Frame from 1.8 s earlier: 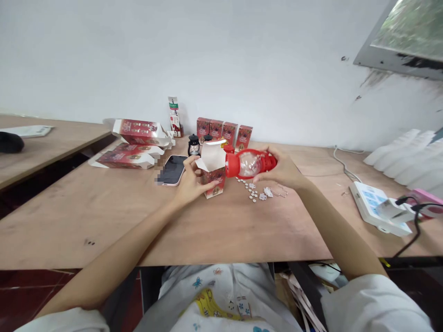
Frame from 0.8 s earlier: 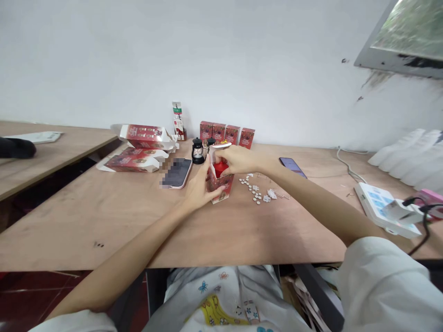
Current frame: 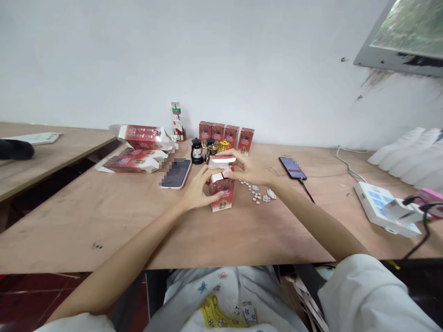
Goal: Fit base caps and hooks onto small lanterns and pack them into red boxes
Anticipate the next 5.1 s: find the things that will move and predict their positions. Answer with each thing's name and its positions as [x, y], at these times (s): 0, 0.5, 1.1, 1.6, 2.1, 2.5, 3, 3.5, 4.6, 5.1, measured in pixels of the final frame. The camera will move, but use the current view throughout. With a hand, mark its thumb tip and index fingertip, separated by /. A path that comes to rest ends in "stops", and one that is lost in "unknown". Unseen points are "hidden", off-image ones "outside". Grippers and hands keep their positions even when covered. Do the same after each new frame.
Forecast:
red printed lantern box: [222, 189] [222, 189] [264, 142] [256, 143] stops
red mini lantern: hidden [230, 159] [230, 159] [230, 159] [229, 161] [222, 172] [214, 179] [210, 178] [211, 176] [216, 180]
left hand: [224, 191]/[225, 171] [224, 192]/[211, 164] [226, 204]/[225, 185] unknown
right hand: [223, 175]/[215, 151] [225, 179]/[212, 175] [263, 148]/[274, 127] [255, 144]/[268, 132] [226, 159]/[226, 149] [221, 183]/[218, 180] [244, 217]/[248, 191] [246, 209]/[256, 189] [238, 181]/[236, 171] [245, 200]/[241, 196]

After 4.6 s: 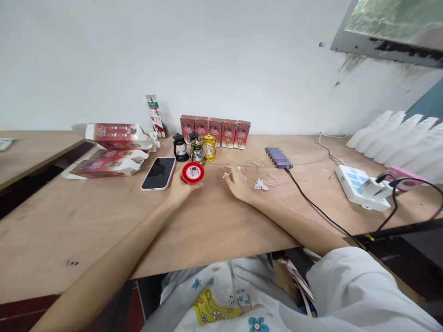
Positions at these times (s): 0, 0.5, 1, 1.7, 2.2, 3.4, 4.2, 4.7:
red mini lantern: [192, 173] [198, 177] [206, 183] [211, 186] stops
small silver button battery: hidden hidden [230, 183] [218, 184] [217, 182] hidden hidden hidden
left hand: [206, 183]/[198, 168] [208, 183]/[203, 170] [211, 189]/[207, 174] [211, 191]/[207, 181] [209, 192]/[208, 181] [215, 193]/[212, 180] stops
right hand: [225, 176]/[222, 166] [233, 194]/[230, 191] [232, 184]/[229, 187] [218, 181]/[220, 189] [217, 179]/[221, 190] [228, 177]/[230, 178] [235, 175]/[231, 175] [231, 187]/[232, 189]

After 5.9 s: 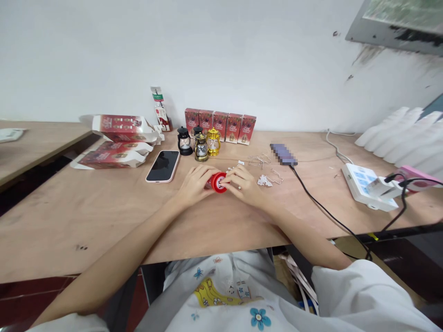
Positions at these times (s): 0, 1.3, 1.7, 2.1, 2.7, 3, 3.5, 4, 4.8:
red mini lantern: [218, 183] [201, 168] [210, 178] [211, 178] [211, 179] [211, 180] [211, 181] [212, 184] [210, 179]
small white base cap: hidden hidden hidden [247, 175] [231, 164] [216, 176] [213, 180] [213, 185] [212, 179]
left hand: [220, 188]/[221, 174] [210, 173]/[200, 162] [219, 185]/[212, 171] [218, 185]/[213, 171] [218, 185]/[213, 172] [218, 186]/[214, 173] [220, 187]/[216, 173] [219, 187]/[215, 176] [216, 184]/[213, 170]
right hand: [224, 184]/[222, 185] [256, 179]/[256, 178] [247, 175]/[246, 174] [247, 177]/[246, 180] [233, 159]/[232, 163] [219, 175]/[217, 178] [216, 179]/[214, 180] [211, 182]/[219, 173] [219, 181]/[214, 183]

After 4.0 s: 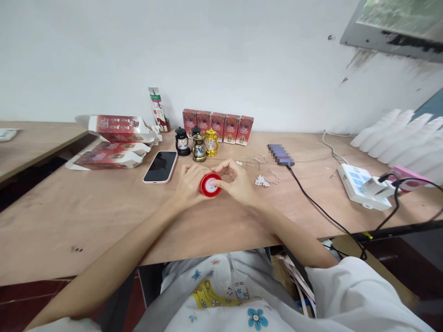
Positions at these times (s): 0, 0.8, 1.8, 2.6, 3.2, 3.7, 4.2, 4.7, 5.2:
red mini lantern: [210, 184] [208, 179] [207, 181] [207, 179] [207, 180] [206, 181] [197, 170] [207, 180] [207, 181]
small white base cap: [211, 185] [210, 179] [209, 180] [209, 178] [209, 180] [209, 180] [198, 169] [208, 180] [208, 180]
left hand: [217, 188]/[213, 176] [214, 184]/[211, 170] [212, 184]/[210, 171] [213, 184]/[210, 170] [213, 183]/[211, 171] [214, 182]/[211, 171] [207, 173]/[199, 161] [213, 183]/[210, 172] [214, 184]/[210, 171]
right hand: [209, 182]/[217, 174] [217, 181]/[212, 183] [217, 182]/[212, 184] [217, 181]/[212, 182] [218, 182]/[212, 183] [218, 182]/[214, 184] [240, 162]/[238, 162] [241, 167]/[234, 165] [236, 166]/[233, 165]

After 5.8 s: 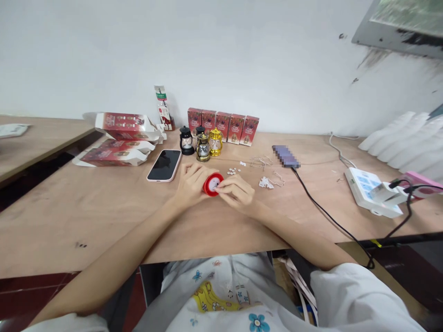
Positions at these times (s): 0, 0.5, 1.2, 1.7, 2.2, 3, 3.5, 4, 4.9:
red mini lantern: [213, 184] [213, 184] [214, 184] [187, 164] [192, 160] [206, 170] [207, 170] stops
small white base cap: [214, 184] [214, 184] [215, 183] [183, 156] hidden hidden hidden hidden hidden
thin wire lantern hook: hidden hidden hidden hidden [267, 170] [228, 172] stops
left hand: [219, 185]/[218, 174] [220, 185]/[217, 174] [222, 186]/[218, 174] [199, 159]/[187, 150] [185, 156]/[183, 157] [199, 172]/[198, 158] [201, 167]/[201, 161] [201, 168]/[199, 159] [205, 174]/[201, 160]
right hand: [218, 191]/[216, 194] [220, 191]/[215, 194] [225, 197]/[214, 192] [270, 177]/[272, 163] [267, 178]/[264, 173] [222, 185]/[223, 167] [222, 183]/[227, 162] [222, 185]/[224, 166] [228, 183]/[227, 168]

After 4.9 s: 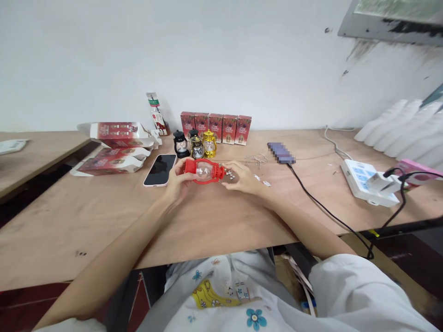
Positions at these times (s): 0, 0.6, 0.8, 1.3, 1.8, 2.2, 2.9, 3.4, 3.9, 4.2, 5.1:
red mini lantern: [204, 172] [214, 173] [207, 170] [214, 175] [217, 175] [226, 167] [224, 163] stops
red printed lantern box: [113, 161] [113, 161] [113, 161] [113, 161] [113, 161] [113, 160] [134, 156] [184, 177] [190, 179] [189, 179] [188, 182]
thin wire lantern hook: [225, 172] [215, 170] [207, 170] [215, 174] [218, 174] [227, 166] hidden hidden hidden hidden hidden
left hand: [198, 176]/[194, 163] [216, 190]/[212, 179] [209, 184]/[209, 179] [223, 191]/[217, 178] [195, 178]/[190, 152] [124, 168]/[129, 150] [166, 167]/[156, 149] [212, 189]/[209, 181] [212, 198]/[214, 197] [210, 192]/[219, 191] [208, 191]/[209, 180]
right hand: [223, 184]/[221, 169] [222, 184]/[209, 182] [215, 195]/[201, 189] [215, 186]/[222, 160] [215, 183]/[218, 169] [224, 175]/[228, 161] [215, 192]/[211, 176] [216, 181]/[208, 178] [227, 179]/[220, 187] [219, 186]/[217, 187] [218, 190]/[214, 183]

